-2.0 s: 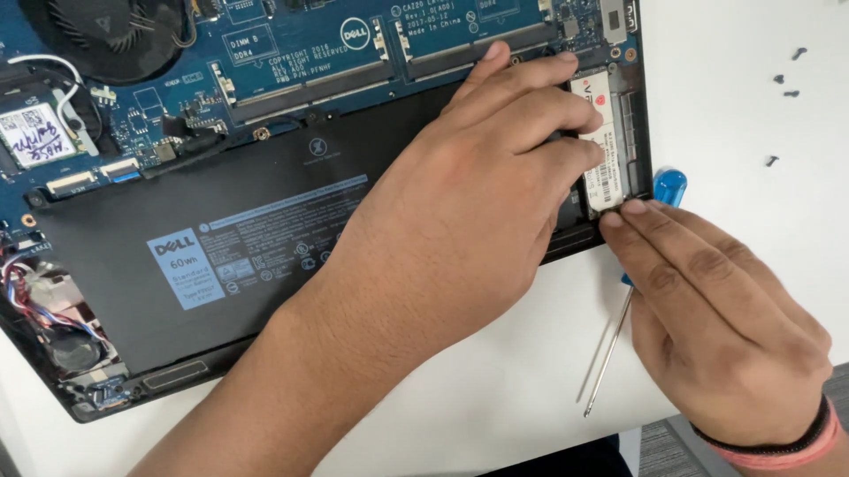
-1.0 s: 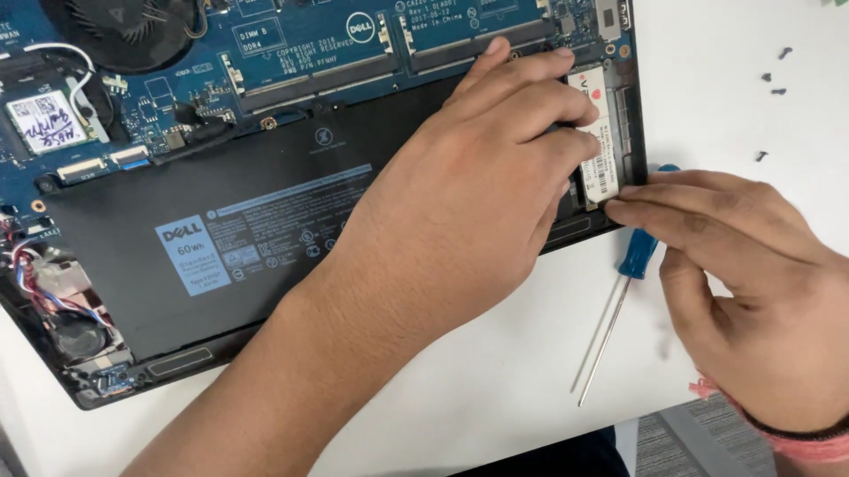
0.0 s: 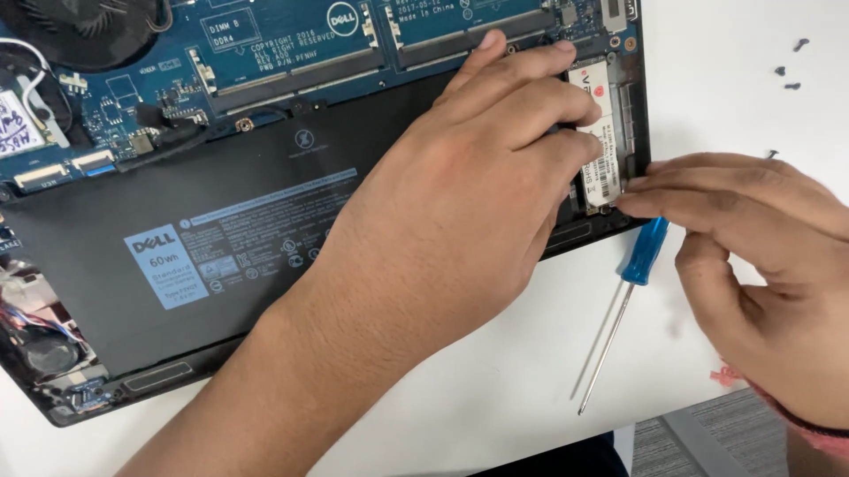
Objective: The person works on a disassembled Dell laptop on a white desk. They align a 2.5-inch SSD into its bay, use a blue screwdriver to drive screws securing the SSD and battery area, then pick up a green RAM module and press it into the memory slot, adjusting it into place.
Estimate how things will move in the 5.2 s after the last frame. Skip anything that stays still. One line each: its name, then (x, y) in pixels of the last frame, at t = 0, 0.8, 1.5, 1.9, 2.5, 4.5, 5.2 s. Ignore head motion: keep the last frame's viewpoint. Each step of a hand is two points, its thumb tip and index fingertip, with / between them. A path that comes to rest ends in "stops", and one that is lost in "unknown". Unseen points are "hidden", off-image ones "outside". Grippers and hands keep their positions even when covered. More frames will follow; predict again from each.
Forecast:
blue-handled screwdriver: (627, 291) (627, 291) (713, 327) (803, 203) (801, 213) (829, 254) (831, 249)
left hand: (561, 177)/(584, 146) (565, 180)/(586, 149) (590, 204)/(615, 168) (595, 209)/(624, 179) (588, 204)/(618, 173) (618, 237)/(632, 229) (676, 221)/(687, 210)
right hand: (700, 214)/(641, 195) (713, 233)/(700, 217) (758, 322)/(754, 289) outside outside/(846, 210) outside/(840, 264) outside/(843, 258)

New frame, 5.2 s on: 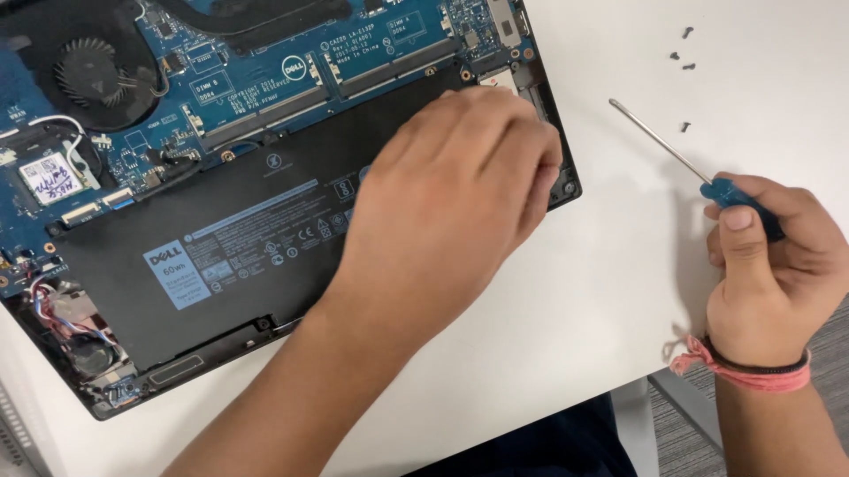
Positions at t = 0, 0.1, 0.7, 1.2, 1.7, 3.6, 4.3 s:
blue-handled screwdriver: (698, 174) (702, 180) (724, 220) (704, 230) (685, 240) hidden (726, 127)
left hand: (536, 159)/(532, 146) (519, 132)/(503, 134) (492, 121)/(465, 111) (504, 116)/(458, 132) (524, 135)/(506, 109) (430, 331)/(437, 303) (441, 333)/(447, 306)
right hand: (733, 198)/(728, 185) (738, 205)/(734, 186) (761, 236)/(737, 246) unknown

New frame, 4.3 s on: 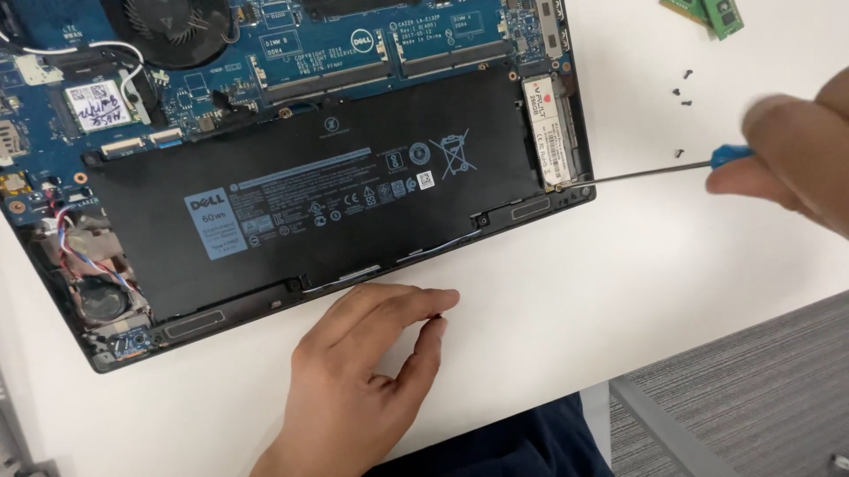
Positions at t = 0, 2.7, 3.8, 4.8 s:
blue-handled screwdriver: (692, 166) (775, 210) (588, 428) (566, 399)
small black screw: hidden (587, 215) outside hidden
left hand: (438, 325)/(447, 296) (439, 324)/(445, 304) outside/(401, 470) (401, 473)/(406, 432)
right hand: (730, 214)/(729, 123) (837, 309)/(838, 303) (621, 413)/(603, 371) (604, 401)/(577, 367)

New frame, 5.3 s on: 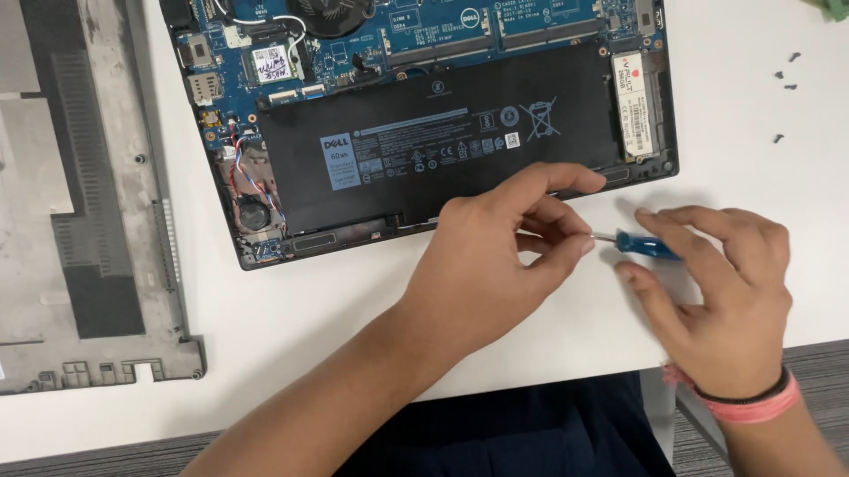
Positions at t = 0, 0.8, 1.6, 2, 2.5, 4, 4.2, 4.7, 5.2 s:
left hand: (590, 245)/(596, 186) (601, 277)/(598, 159) (589, 283)/(606, 186) (581, 274)/(602, 187) (575, 281)/(602, 180) (570, 286)/(590, 200) (570, 289)/(588, 202) (573, 291)/(595, 204) (574, 297)/(600, 210)
right hand: (625, 265)/(644, 230) (601, 274)/(612, 262) (596, 296)/(607, 283) (586, 286)/(602, 267) (588, 284)/(604, 262) (581, 266)/(594, 264) (586, 268)/(597, 262) (592, 284)/(598, 274) (589, 300)/(600, 280)

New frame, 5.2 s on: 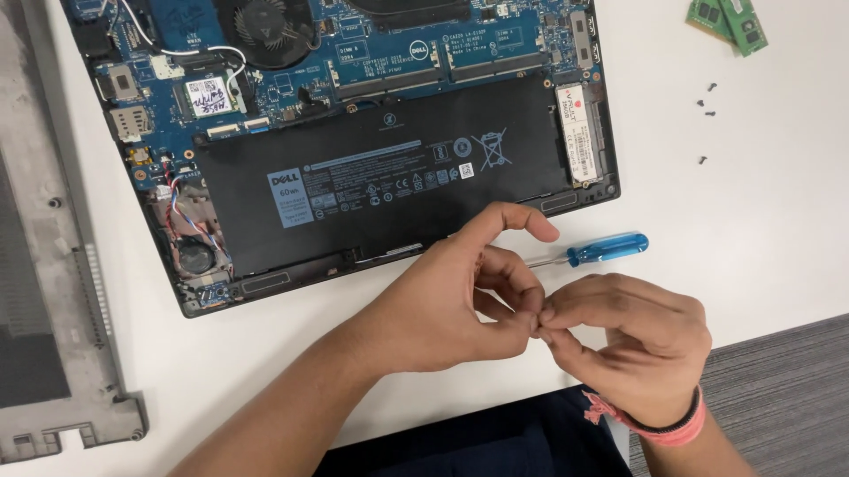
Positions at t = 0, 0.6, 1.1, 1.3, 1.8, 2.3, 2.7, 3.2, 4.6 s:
blue-handled screwdriver: (553, 260) (553, 260) (553, 260) (553, 260) (553, 260) (553, 260) (553, 260) (553, 260) (754, 198)
small black screw: hidden (549, 317) (585, 191) (570, 186) hidden hidden hidden hidden hidden
left hand: (531, 330)/(550, 239) (537, 320)/(541, 240) (463, 226)/(444, 170) (440, 204)/(427, 151) (431, 184)/(418, 154) (424, 180)/(414, 153) (422, 178)/(410, 156) (419, 181)/(407, 158) (421, 186)/(410, 153)
right hand: (544, 328)/(554, 308) (559, 305)/(574, 302) (602, 188)/(604, 178) (586, 184)/(586, 174) (587, 185)/(587, 175) (577, 190)/(575, 180) (573, 199)/(571, 187) (567, 202)/(565, 189) (824, 211)/(813, 193)

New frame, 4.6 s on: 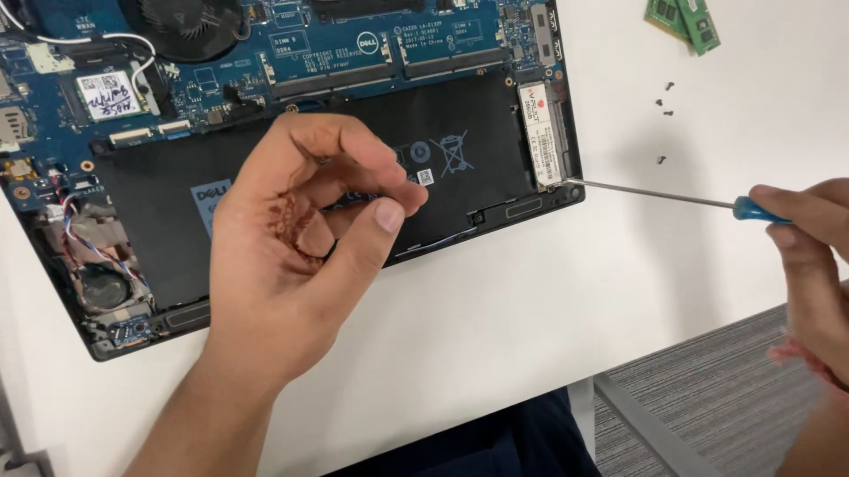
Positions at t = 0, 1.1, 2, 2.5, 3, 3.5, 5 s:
blue-handled screwdriver: (716, 203) (721, 204) (716, 199) (719, 197) (687, 193) (643, 186) (657, 198)
left hand: (395, 205)/(382, 165) (410, 195)/(398, 164) (413, 201)/(400, 170) (413, 199)/(401, 167) (425, 211)/(414, 184) (430, 220)/(419, 195) (447, 225)/(438, 204)
right hand: (783, 216)/(770, 198) (774, 237)/(763, 221) (762, 209)/(756, 200) (772, 194)/(756, 184) unknown

